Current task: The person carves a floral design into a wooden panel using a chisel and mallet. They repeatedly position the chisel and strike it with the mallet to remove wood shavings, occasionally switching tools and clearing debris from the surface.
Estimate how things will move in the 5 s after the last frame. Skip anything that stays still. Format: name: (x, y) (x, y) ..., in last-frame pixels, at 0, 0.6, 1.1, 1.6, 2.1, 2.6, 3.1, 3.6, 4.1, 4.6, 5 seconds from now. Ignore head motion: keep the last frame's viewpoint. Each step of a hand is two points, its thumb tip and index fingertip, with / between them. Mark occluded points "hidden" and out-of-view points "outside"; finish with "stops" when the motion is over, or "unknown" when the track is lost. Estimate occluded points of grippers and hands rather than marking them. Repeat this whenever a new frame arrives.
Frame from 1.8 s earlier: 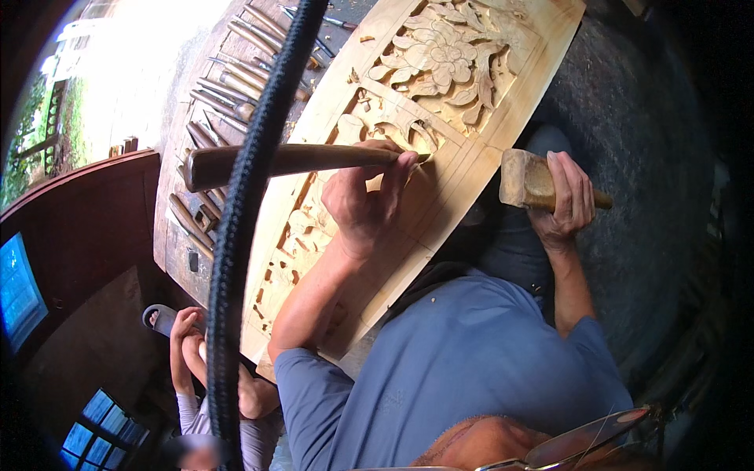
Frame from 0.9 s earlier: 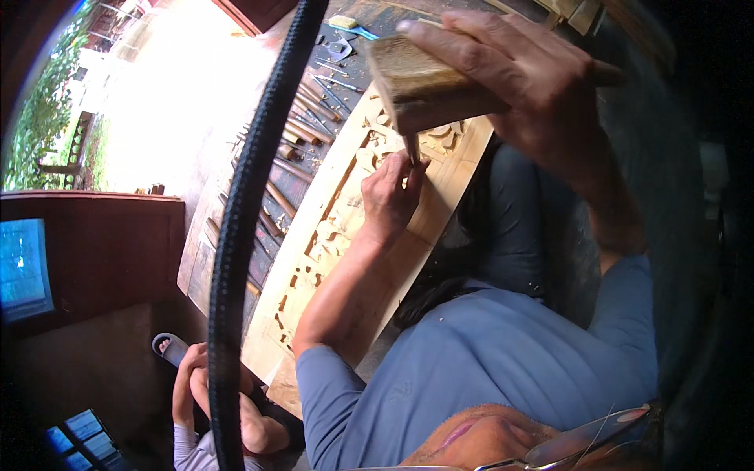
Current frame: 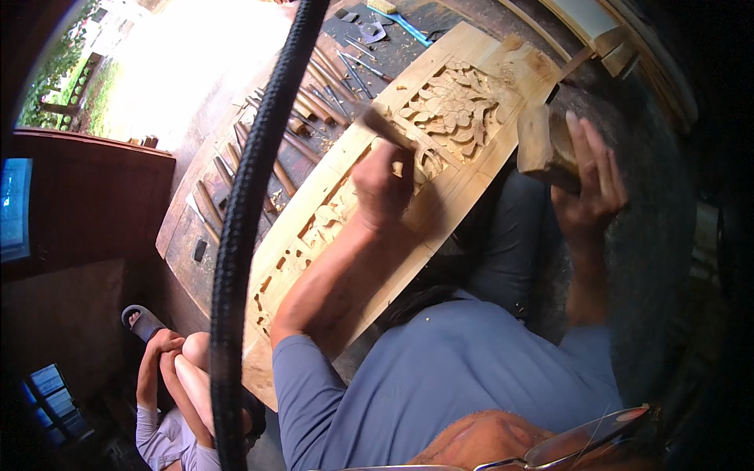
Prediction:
wooden mallet: (556, 151) (519, 201) (518, 202) (518, 201) (519, 201) (519, 199) (544, 178) (587, 124) (521, 198) stops
chisel with thick brown handle: (389, 132) (349, 202) (349, 209) (384, 212) (360, 152) (383, 148) (485, 161) (359, 133) (379, 129) (389, 138) (392, 134)
left hand: (412, 149)/(407, 144) (417, 184)/(416, 171) (423, 197)/(423, 181) (424, 196)/(425, 180) (423, 170)/(422, 161) (425, 180)/(428, 167) (435, 183)/(443, 168) (412, 154)/(410, 148) (433, 160)/(433, 153) (439, 164)/(436, 159) (439, 164)/(438, 158)
right hand: (555, 156)/(572, 122) (510, 202)/(529, 179) (509, 202)/(528, 179) (506, 204)/(530, 179) (509, 201)/(529, 178) (506, 205)/(531, 177) (530, 179)/(553, 147) (581, 138)/(606, 99) (518, 198)/(531, 174) stops

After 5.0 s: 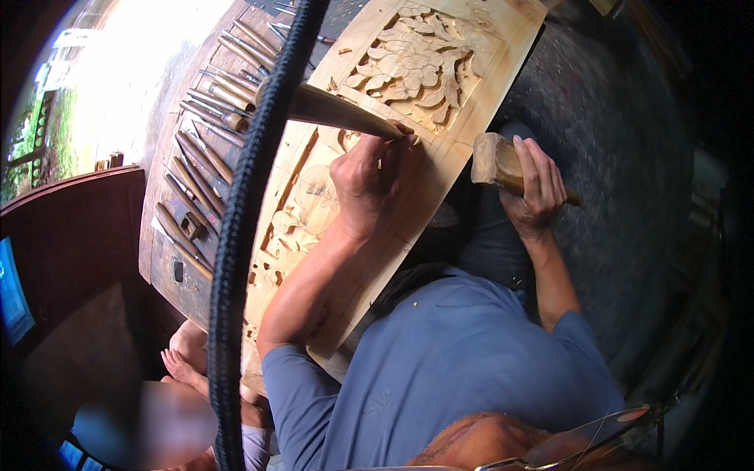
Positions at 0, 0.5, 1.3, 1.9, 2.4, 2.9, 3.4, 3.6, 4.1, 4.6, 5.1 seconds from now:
wooden mallet: (509, 166) (508, 166) (533, 73) (571, 151) (510, 168) (500, 177) stops
chisel with thick brown handle: (337, 112) (337, 101) (420, 109) (448, 134) (239, 164) (269, 155) (155, 182) (201, 188) (240, 146) stops
left hand: (402, 137)/(400, 131) (395, 134)/(399, 134) (413, 142)/(412, 137) (427, 152)/(425, 145) (332, 136)/(320, 131) (360, 149)/(352, 139) (190, 161)/(188, 157) (181, 173)/(182, 162) (209, 133)/(210, 123) (206, 135)/(208, 129) (160, 160)/(156, 157)
right hand: (501, 167)/(518, 136) (507, 164)/(517, 137) (594, 83)/(643, 32) (562, 137)/(589, 75) (507, 170)/(515, 139) (502, 169)/(497, 146) (499, 170)/(503, 146) stops

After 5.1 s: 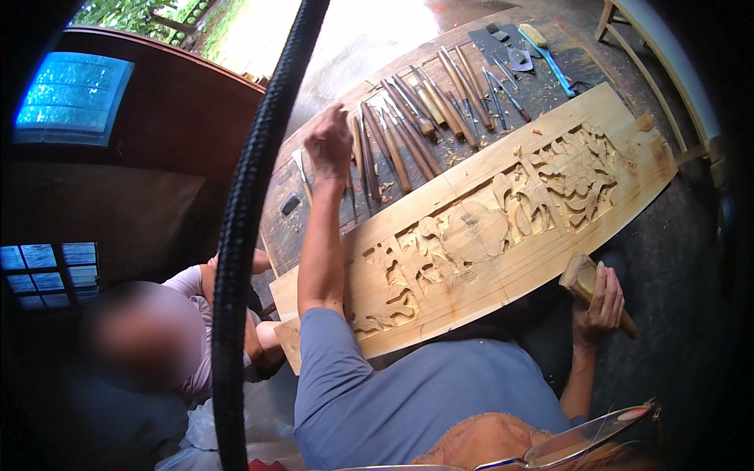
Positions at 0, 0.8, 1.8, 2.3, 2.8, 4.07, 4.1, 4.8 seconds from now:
chisel with dark tapered handle: (422, 144) (422, 144) (422, 144) (422, 144) (422, 144) (417, 140) (416, 141) (292, 136)
left hand: (343, 112)/(340, 107) (334, 156)/(331, 157) (350, 155)/(342, 157) (366, 159)/(363, 151) (371, 160)/(377, 153) (416, 146)/(414, 147) (415, 146)/(414, 146) (286, 142)/(279, 136)

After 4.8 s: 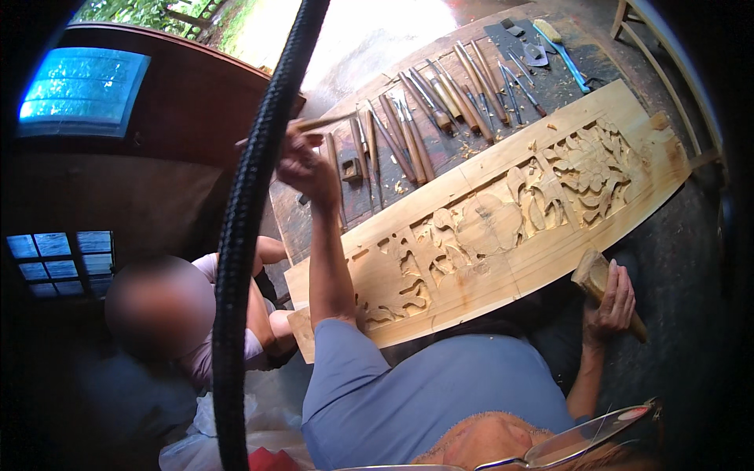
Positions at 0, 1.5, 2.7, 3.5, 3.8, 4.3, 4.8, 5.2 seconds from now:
wooden mallet: (602, 286) (602, 288) (602, 288) (630, 257) (646, 247) (673, 226) (700, 202) (615, 268)
chisel with dark tapered handle: (309, 126) (496, 170) (530, 159) (593, 158) (608, 167) (612, 182) (628, 194) (477, 134)
left hand: (303, 133)/(296, 126) (560, 206)/(553, 193) (563, 206)/(560, 189) (581, 210)/(582, 196) (586, 209)/(583, 199) (585, 216)/(583, 206) (594, 219)/(587, 211) (457, 101)/(464, 89)
right hand: (595, 279)/(614, 262) (603, 282)/(613, 261) (601, 282)/(612, 261) (623, 267)/(650, 240) unknown

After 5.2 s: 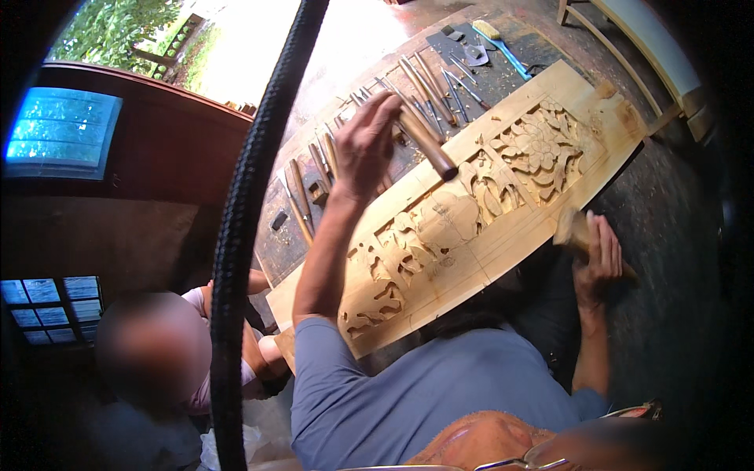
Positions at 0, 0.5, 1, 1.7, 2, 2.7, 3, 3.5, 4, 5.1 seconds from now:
chisel with dark tapered handle: (419, 135) (359, 159) (359, 159) (359, 159) hidden hidden hidden hidden hidden hidden
chisel with long slender handle: hidden hidden hidden hidden hidden hidden hidden hidden (429, 74) (404, 75)
left hand: (399, 109)/(403, 97) (362, 122)/(370, 116) (358, 131)/(367, 123) (309, 173)/(305, 173) (398, 119)/(397, 113) (404, 117)/(411, 101) (397, 120)/(405, 104) (439, 113)/(443, 98) (436, 93)/(433, 100) (410, 66)/(419, 81)
right hand: (577, 238)/(592, 215) (570, 246)/(582, 222) (568, 246)/(583, 221) (565, 247)/(585, 221) (572, 245)/(585, 221) (568, 246)/(585, 221) stops

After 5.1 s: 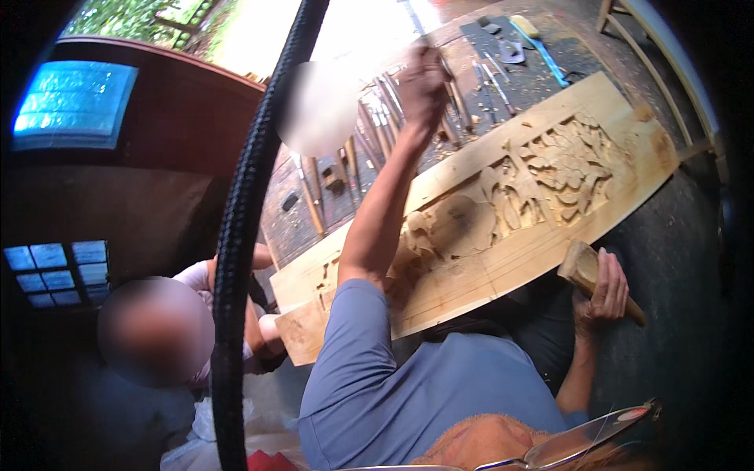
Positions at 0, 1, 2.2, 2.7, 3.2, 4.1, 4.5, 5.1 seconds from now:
wooden mallet: (591, 274) (592, 275) (592, 278) (670, 219) (653, 226) (624, 237) (613, 221) (605, 206)
chisel with long slender handle: (431, 65) (311, 145) (479, 167) (571, 165) (578, 170) (459, 152) (478, 177) (489, 168)
left hand: (439, 56)/(447, 73) (360, 157)/(357, 146) (529, 212)/(530, 201) (552, 205)/(549, 203) (547, 208)/(553, 204) (509, 203)/(503, 184) (526, 210)/(525, 195) (531, 211)/(530, 199)
right hand: (579, 274)/(605, 249) (588, 269)/(605, 250) (589, 272)/(603, 250) (648, 205)/(673, 177) unknown

